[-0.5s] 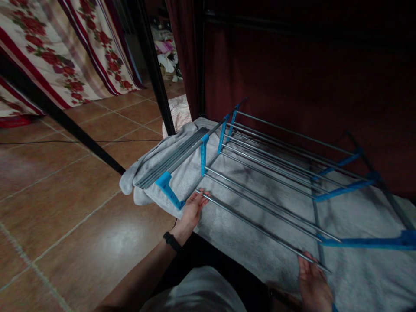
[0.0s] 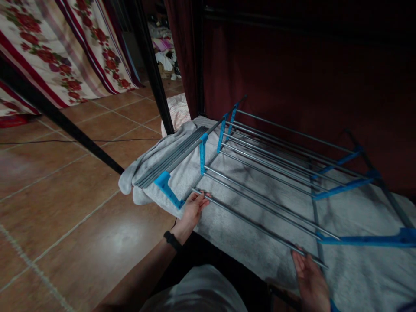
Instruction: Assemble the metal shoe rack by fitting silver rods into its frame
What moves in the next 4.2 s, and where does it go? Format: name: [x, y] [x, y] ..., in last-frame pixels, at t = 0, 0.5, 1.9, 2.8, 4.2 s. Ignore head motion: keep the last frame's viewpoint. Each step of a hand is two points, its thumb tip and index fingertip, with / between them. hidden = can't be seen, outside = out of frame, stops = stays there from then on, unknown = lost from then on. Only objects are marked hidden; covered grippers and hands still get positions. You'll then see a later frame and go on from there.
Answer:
silver metal rod: [251, 223] [253, 225] [252, 226] [250, 225] [238, 216]
left hand: [206, 192]/[204, 193] [210, 197]/[206, 198] [213, 208]/[222, 205] [219, 213]/[218, 209] [217, 212]/[216, 205]
right hand: [305, 259]/[308, 256] [293, 266]/[287, 252] unknown

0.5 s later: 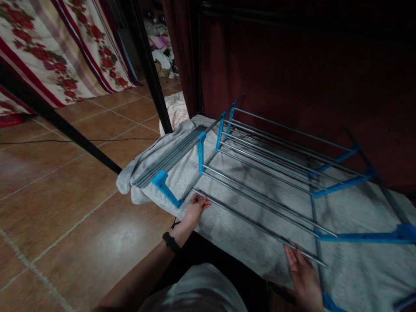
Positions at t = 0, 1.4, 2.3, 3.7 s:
silver metal rod: [252, 224] [251, 225] [249, 224] [237, 215]
left hand: [209, 196]/[205, 197] [212, 207]/[221, 204] [218, 212]/[217, 208] [216, 211]/[215, 204]

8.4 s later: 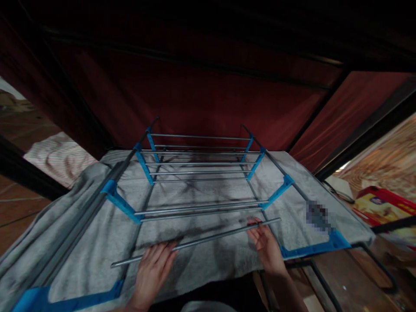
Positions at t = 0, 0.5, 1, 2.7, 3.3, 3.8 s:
silver metal rod: [198, 242] [215, 231] [205, 236] [215, 237] stops
left hand: [173, 253]/[176, 245] [156, 251]/[162, 242] [171, 251]/[176, 245] [172, 250]/[176, 241] [178, 250]/[177, 248] [176, 251]/[178, 245]
right hand: [259, 225]/[257, 222] [268, 216]/[271, 221] [260, 217]/[263, 221] [260, 228]/[260, 226] stops

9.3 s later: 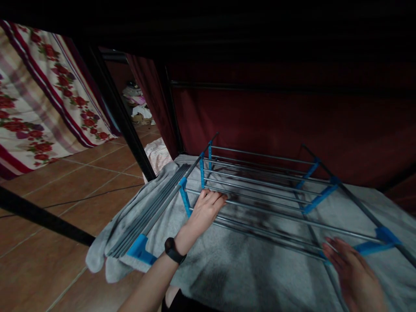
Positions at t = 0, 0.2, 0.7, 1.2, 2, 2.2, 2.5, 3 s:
silver metal rod: [270, 211] [270, 212] [268, 211] [268, 210] [269, 212] [270, 209] [270, 211] [253, 203]
left hand: [224, 204]/[228, 200] [225, 204]/[228, 200] [195, 204]/[190, 202] [187, 190]/[186, 188] [189, 194]/[189, 190] [189, 194]/[189, 189] [187, 193]/[188, 189] [198, 208]/[188, 195]
right hand: [337, 244]/[334, 241] [319, 230]/[314, 231] [310, 220]/[307, 219] [310, 221]/[309, 221] [314, 224]/[315, 227] [315, 221]/[315, 225] [316, 221]/[317, 225] [315, 218]/[311, 221]

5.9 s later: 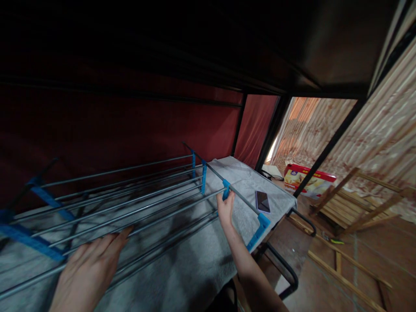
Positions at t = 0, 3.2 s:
silver metal rod: [140, 230] [153, 229]
left hand: [112, 250]/[130, 231] outside

